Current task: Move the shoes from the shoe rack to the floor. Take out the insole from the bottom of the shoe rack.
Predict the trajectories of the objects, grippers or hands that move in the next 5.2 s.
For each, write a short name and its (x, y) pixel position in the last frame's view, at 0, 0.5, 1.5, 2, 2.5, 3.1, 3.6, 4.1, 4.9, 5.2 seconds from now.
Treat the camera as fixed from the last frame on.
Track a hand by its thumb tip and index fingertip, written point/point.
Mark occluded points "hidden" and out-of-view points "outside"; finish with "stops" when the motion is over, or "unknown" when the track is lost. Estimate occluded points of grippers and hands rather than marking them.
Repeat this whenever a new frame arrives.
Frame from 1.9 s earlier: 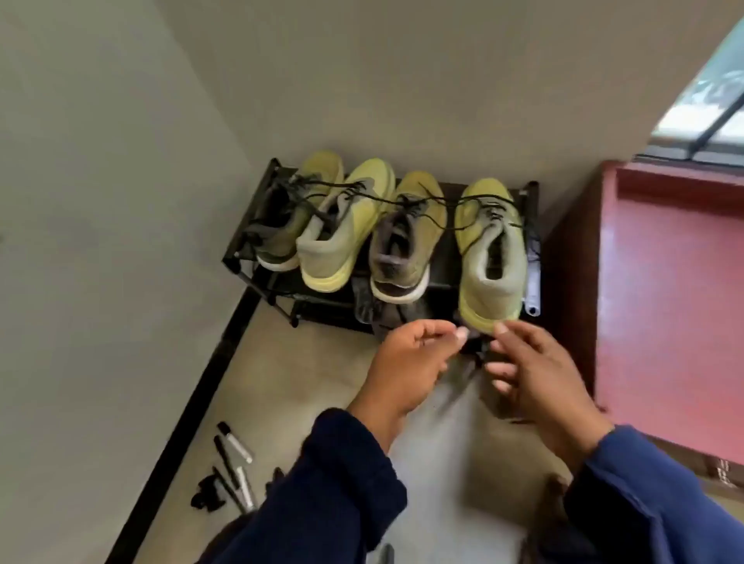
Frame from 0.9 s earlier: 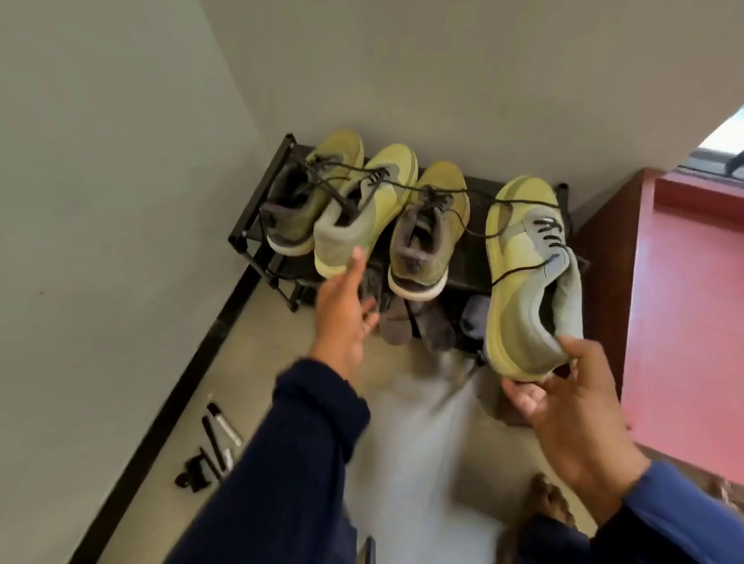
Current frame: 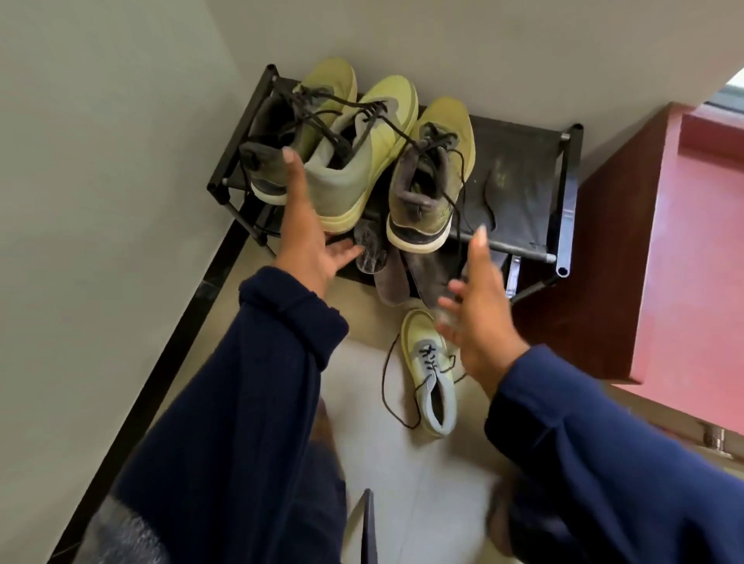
light yellow and gray sneaker: (360, 154) (322, 202) (308, 355) stops
olive yellow and dark gray sneaker: (429, 174) (427, 179) (333, 341) stops
olive yellow and dark gray sneaker: (298, 126) (298, 126) (298, 126) (305, 128) (285, 169) (301, 447) stops
light gray insole: (392, 279) (392, 279) (392, 279) (392, 279) (392, 279) (392, 279) (392, 279) (391, 283) (394, 417) (394, 413)
dark mottled insole: (429, 277) (429, 277) (429, 277) (429, 277) (429, 277) (429, 277) (423, 267) (454, 337) (483, 421) (471, 403)
left hand: (297, 155)/(309, 195) (256, 239)/(275, 243) (228, 376)/(241, 392) (241, 96)/(247, 157) (216, 249)/(227, 238) (257, 471)/(247, 437) (368, 295)/(354, 299) (386, 295)/(384, 304) (400, 460)/(391, 473) (383, 395)/(382, 415)
right hand: (480, 230)/(458, 255) (424, 207)/(426, 220) (369, 390)/(384, 396) (375, 432)/(388, 433) (377, 353)/(379, 349) (382, 394)/(402, 393) (431, 297)/(439, 311) (473, 416)/(475, 416) (499, 478)/(504, 493) (460, 387)/(455, 398)

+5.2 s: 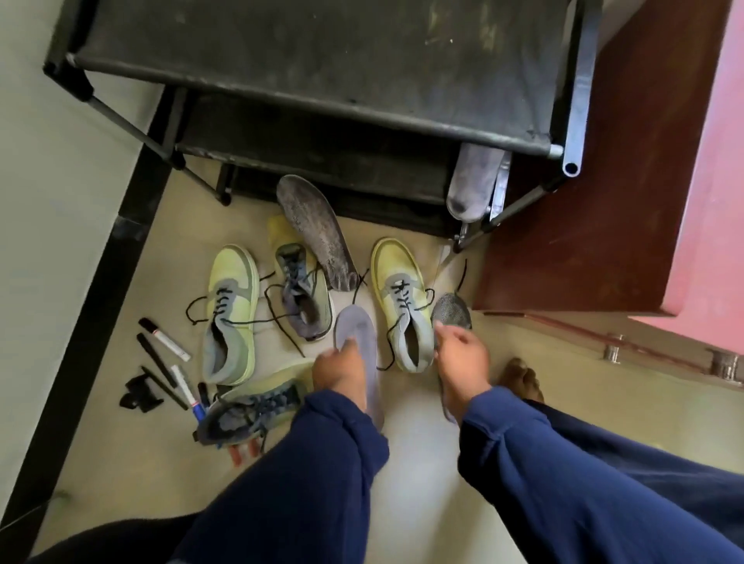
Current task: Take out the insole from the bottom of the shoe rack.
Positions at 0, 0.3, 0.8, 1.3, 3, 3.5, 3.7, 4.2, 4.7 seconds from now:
dark mottled insole: (316, 231) (316, 231) (316, 231) (322, 230) (449, 306) stops
light gray insole: (474, 181) (475, 180) (382, 311) (406, 397) (405, 396) (396, 392) (399, 392) (410, 406) (466, 409)
left hand: (349, 338)/(349, 359) (344, 231)/(342, 239) (328, 286)/(331, 295) (322, 218)/(296, 211) (378, 355)/(357, 348) (369, 338)/(351, 350) (351, 360)/(343, 364) (384, 382)/(361, 377) (436, 369)/(402, 351)
right hand: (436, 326)/(429, 338) (454, 197)/(446, 212) (419, 390)/(425, 398) (439, 413)/(457, 412) (452, 367)/(448, 367) (403, 366)/(406, 368) (404, 356)/(412, 359) (403, 360)/(411, 361) (439, 369)/(449, 372)

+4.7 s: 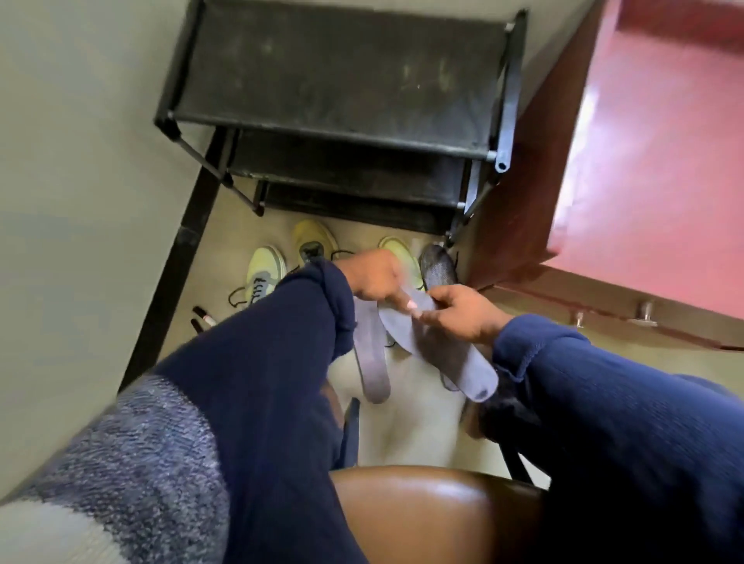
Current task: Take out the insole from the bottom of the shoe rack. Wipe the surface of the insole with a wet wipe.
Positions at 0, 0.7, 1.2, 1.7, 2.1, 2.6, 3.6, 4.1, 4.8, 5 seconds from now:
light gray insole: (437, 343) (691, 290) outside (689, 239) (633, 241) (681, 233) (521, 173) (516, 108) (517, 133) (530, 120)
white wet wipe: hidden outside outside outside outside outside (686, 149) (621, 191) (680, 159) (673, 164)
left hand: (414, 313)/(388, 298) outside/(726, 228) outside (735, 174)/(713, 226) (644, 182)/(675, 234) (739, 166)/(717, 220) (498, 109)/(571, 144) (594, 154)/(578, 108) (543, 109)/(557, 125) (543, 109)/(596, 107)
right hand: (417, 316)/(425, 319) (717, 169)/(679, 205) outside outside outside outside (689, 115)/(706, 139) (640, 136)/(631, 157) (681, 135)/(716, 155) (701, 117)/(706, 140)

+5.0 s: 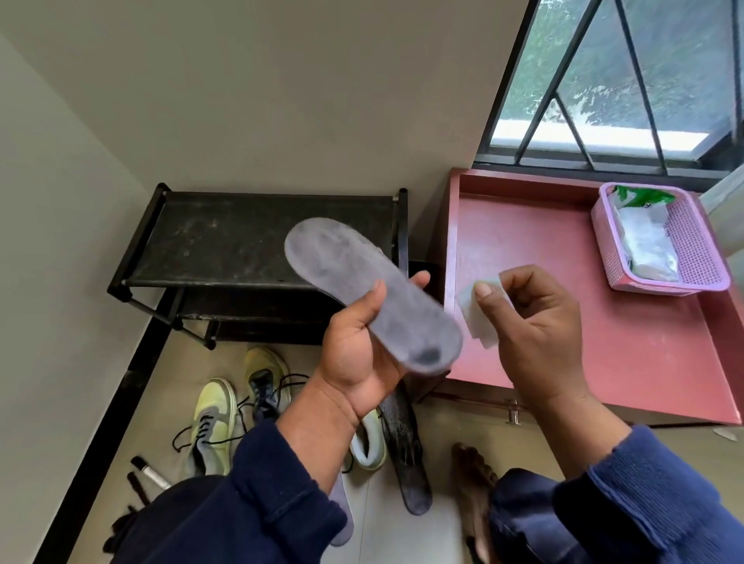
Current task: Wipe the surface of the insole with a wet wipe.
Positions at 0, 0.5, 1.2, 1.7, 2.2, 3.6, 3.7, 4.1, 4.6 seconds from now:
light gray insole: (374, 294) (316, 261) (324, 243) (319, 241) (336, 239) (353, 242) (348, 237) (353, 231) (355, 239)
white wet wipe: (479, 312) (461, 310) (409, 346) (411, 344) (449, 316) (450, 323) (426, 345) (435, 337) (412, 355)
left hand: (387, 282)/(422, 278) (367, 263)/(382, 238) (309, 272)/(392, 245) (311, 271)/(394, 248) (320, 276)/(408, 253) (337, 268)/(413, 259) (337, 274)/(412, 262) (345, 278)/(419, 260) (347, 279)/(424, 268)
right hand: (481, 284)/(491, 297) (448, 309)/(439, 291) (404, 351)/(387, 346) (403, 349)/(393, 345) (443, 312)/(439, 308) (431, 324)/(418, 311) (416, 347)/(399, 336) (422, 336)/(409, 323) (409, 356)/(389, 338)

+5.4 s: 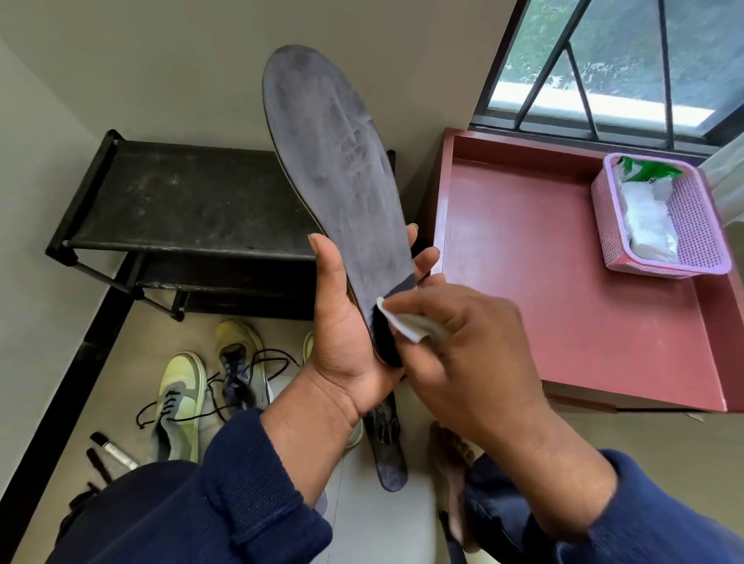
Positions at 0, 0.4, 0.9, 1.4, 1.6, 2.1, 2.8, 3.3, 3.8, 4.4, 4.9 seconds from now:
light gray insole: (348, 203) (360, 221) (370, 229) (353, 217) (353, 215) (335, 203) (352, 203) (361, 204) (357, 204) (404, 245) (433, 258)
white wet wipe: (406, 323) (433, 320) (440, 312) (405, 317) (412, 315) (401, 323) (429, 296) (473, 281) (420, 312) (468, 282) (453, 286)
left hand: (320, 246)/(417, 242) (332, 240)/(421, 253) (331, 238)/(429, 256) (333, 240)/(412, 248) (342, 240)/(415, 245) (359, 251)/(407, 232) (371, 251)/(424, 238) (379, 252)/(429, 237) (382, 259)/(423, 250) (369, 260)/(461, 274) (409, 264)/(464, 297)
right hand: (407, 325)/(385, 301) (432, 321)/(408, 306) (431, 315)/(413, 301) (398, 320)/(377, 304) (402, 315)/(383, 294) (388, 327)/(371, 313) (428, 295)/(415, 279) (450, 273)/(443, 268) (402, 315)/(393, 305) (460, 280)/(446, 255) (452, 289)/(435, 270)

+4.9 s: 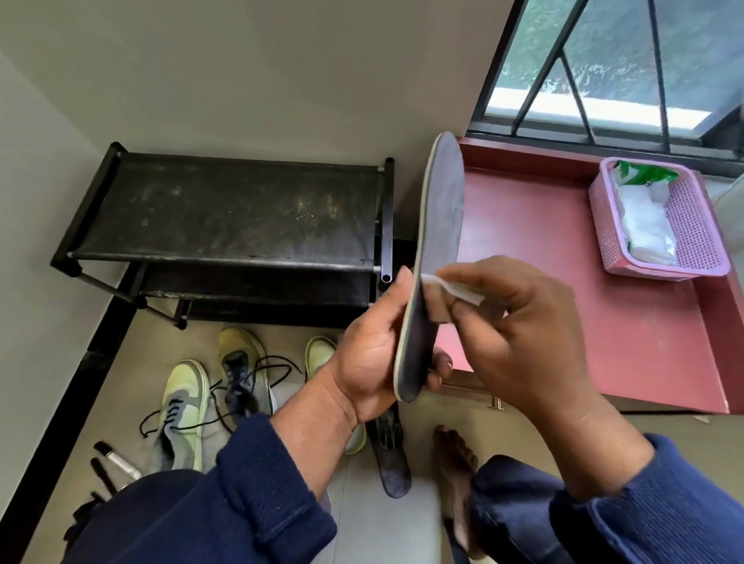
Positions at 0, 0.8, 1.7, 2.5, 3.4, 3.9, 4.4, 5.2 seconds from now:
light gray insole: (431, 265) (418, 268) (433, 275) (436, 270) (457, 295) (448, 300) (430, 321) (415, 317)
white wet wipe: (451, 293) (458, 298) (476, 295) (486, 287) (470, 297) (453, 320) (449, 314) (442, 287)
left hand: (407, 272)/(462, 303) (394, 271)/(441, 283) (401, 278)/(451, 284) (402, 281)/(431, 276) (432, 309)/(461, 284) (431, 307)/(463, 284) (413, 309)/(444, 312) (399, 309)/(451, 324)
right hand: (450, 296)/(433, 278) (446, 293)/(443, 281) (463, 293)/(450, 282) (464, 280)/(463, 273) (461, 294)/(446, 278) (446, 326)/(425, 311) (443, 321)/(423, 307) (441, 282)/(431, 271)

